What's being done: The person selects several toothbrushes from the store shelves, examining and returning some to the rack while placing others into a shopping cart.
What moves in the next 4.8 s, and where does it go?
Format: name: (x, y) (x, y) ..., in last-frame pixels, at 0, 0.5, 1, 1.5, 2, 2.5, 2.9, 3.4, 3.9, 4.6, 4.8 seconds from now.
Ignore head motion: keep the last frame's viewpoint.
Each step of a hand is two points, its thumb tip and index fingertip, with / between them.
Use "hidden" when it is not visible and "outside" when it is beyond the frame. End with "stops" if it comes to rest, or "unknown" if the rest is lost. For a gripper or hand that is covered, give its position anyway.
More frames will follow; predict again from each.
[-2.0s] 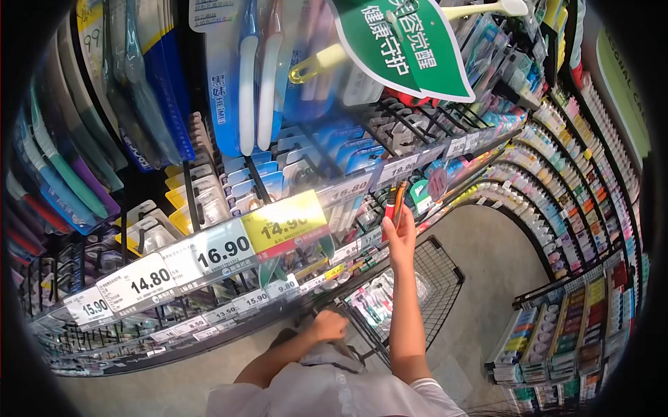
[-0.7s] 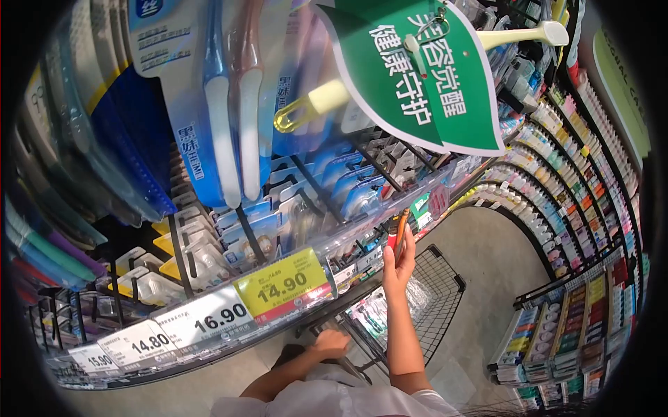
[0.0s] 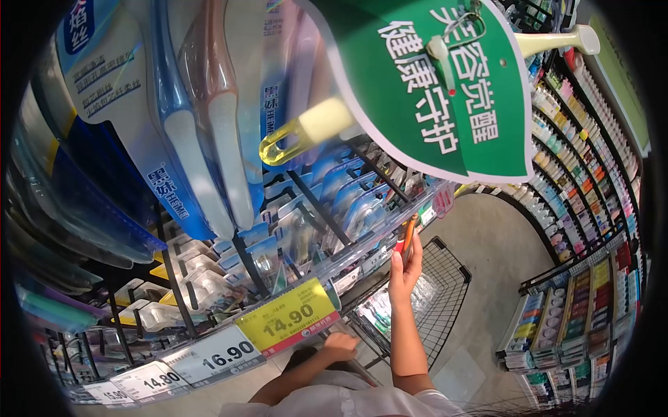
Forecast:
orange toothbrush in red pack: (407, 234) (394, 228) (385, 215) (376, 202) (376, 202) (376, 202) hidden hidden hidden hidden hidden
red and white Colgate toothbrush pack: (386, 302) (386, 302) (386, 302) (386, 302) (386, 302) (386, 302) (388, 303) (397, 312) (407, 322) (425, 298) (422, 284)
right hand: (395, 253)/(413, 232) (382, 241)/(394, 221) (385, 290)/(399, 274) (389, 342)/(392, 342) (393, 342)/(393, 341) (402, 325)/(403, 327) (403, 304)/(406, 311) (408, 316)/(408, 316) (408, 328)/(408, 329) (426, 309)/(425, 301) (428, 290)/(429, 281)

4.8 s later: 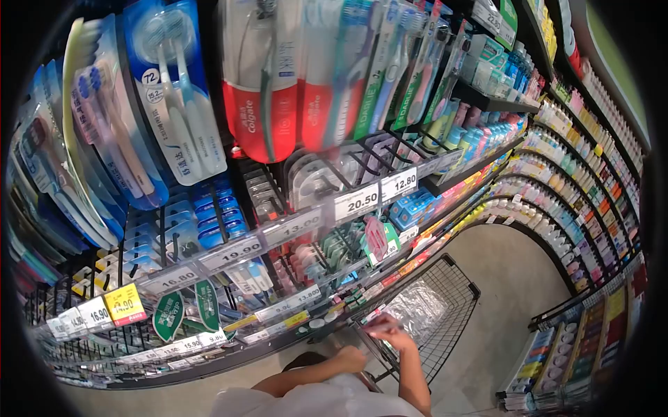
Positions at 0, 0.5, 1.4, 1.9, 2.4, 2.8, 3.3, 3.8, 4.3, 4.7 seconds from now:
red and white Colgate toothbrush pack: (380, 326) (337, 249) (335, 242) (331, 234) (330, 234) (329, 233) (337, 234) (341, 228) (328, 220) (325, 217)
right hand: (371, 335)/(375, 326) (331, 280)/(337, 256) (336, 273)/(339, 253) (332, 261)/(336, 247) (334, 264)/(336, 247) (335, 268)/(339, 250) (342, 273)/(346, 249) (349, 270)/(353, 251) (340, 264)/(343, 252) (337, 259)/(337, 246)

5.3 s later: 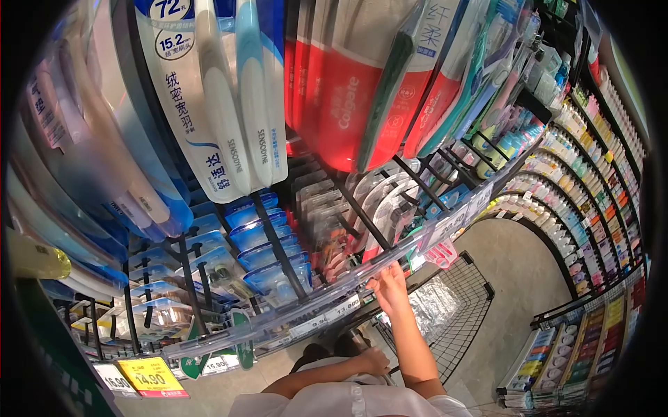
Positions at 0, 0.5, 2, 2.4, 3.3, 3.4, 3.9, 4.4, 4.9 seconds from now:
green Darlie twin toothbrush pack: hidden (407, 322) (409, 322) (410, 337) (430, 237) (426, 232) (423, 233) (424, 222) (410, 211)
right hand: (383, 265)/(380, 254) (431, 324)/(432, 333) (417, 327)/(416, 330) (416, 342)/(418, 343) (434, 262)/(437, 247) (428, 258)/(432, 242) (421, 264)/(425, 242) (425, 259)/(427, 237) (410, 258)/(412, 241)

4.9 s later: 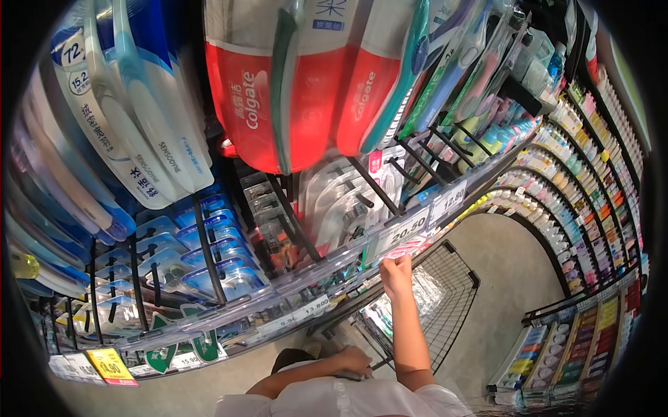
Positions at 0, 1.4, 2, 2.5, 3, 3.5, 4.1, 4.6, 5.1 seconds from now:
green and lilac Darlie toothbrush pack: (385, 321) (385, 321) (382, 316) (397, 320) (427, 287) (431, 230) (427, 217) (429, 216) (434, 219)
right hand: (381, 258)/(385, 241) (388, 336)/(395, 339) (386, 326)/(392, 333) (403, 325)/(406, 327) (433, 315)/(434, 304) (435, 258)/(433, 246) (430, 253)/(431, 241) (433, 253)/(433, 239) (438, 253)/(437, 242)

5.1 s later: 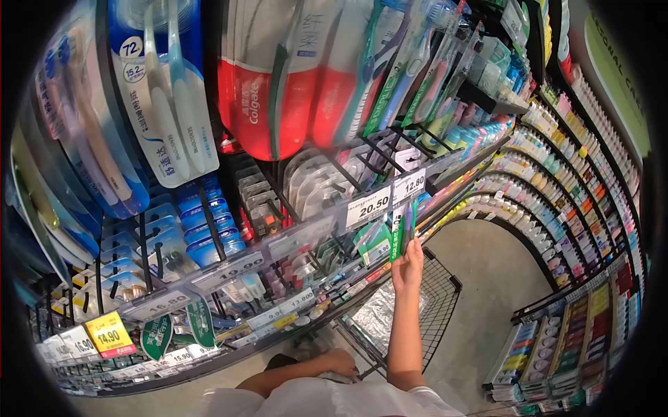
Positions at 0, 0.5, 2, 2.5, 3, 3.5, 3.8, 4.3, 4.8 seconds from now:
green and lilac Darlie toothbrush pack: (405, 212) (402, 210) (411, 215) (406, 210) (382, 194) hidden hidden hidden hidden
slim green Darlie single toothbrush pack: (365, 327) (365, 327) (365, 327) (365, 327) (365, 327) (365, 327) (365, 327) (367, 324) (386, 319)
right hand: (411, 243)/(410, 233) (404, 242)/(403, 235) (417, 244)/(406, 236) (412, 239)/(405, 230) (386, 220)/(389, 217) (405, 324)/(407, 327) (381, 339)/(387, 338) (369, 338)/(378, 339) (386, 334)/(388, 334)

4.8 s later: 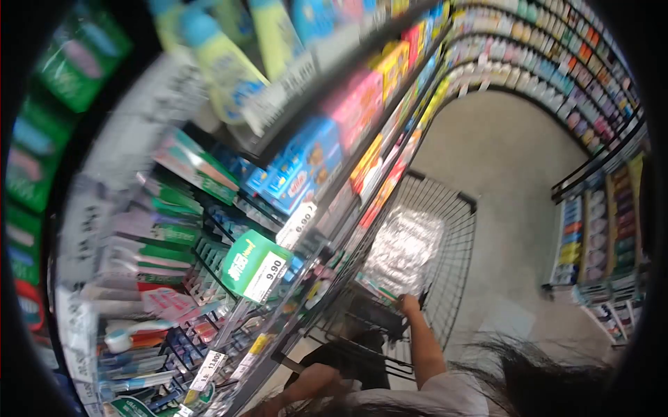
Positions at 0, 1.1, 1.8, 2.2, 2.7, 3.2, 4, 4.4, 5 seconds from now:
slim green Darlie single toothbrush pack: (382, 292) (240, 183) hidden hidden hidden hidden hidden hidden hidden
black wire shopping cart: (405, 255) (405, 255) (405, 257) (396, 269) (399, 293) (401, 297) (413, 318) (405, 319) (389, 328)
left hand: (341, 389)/(329, 384) (354, 379)/(339, 367) (354, 378)/(342, 368) (343, 390)/(334, 380) (335, 397)/(327, 391) outside/(329, 400) outside outside outside
right hand: (394, 303)/(398, 301) (275, 250)/(273, 237) unknown

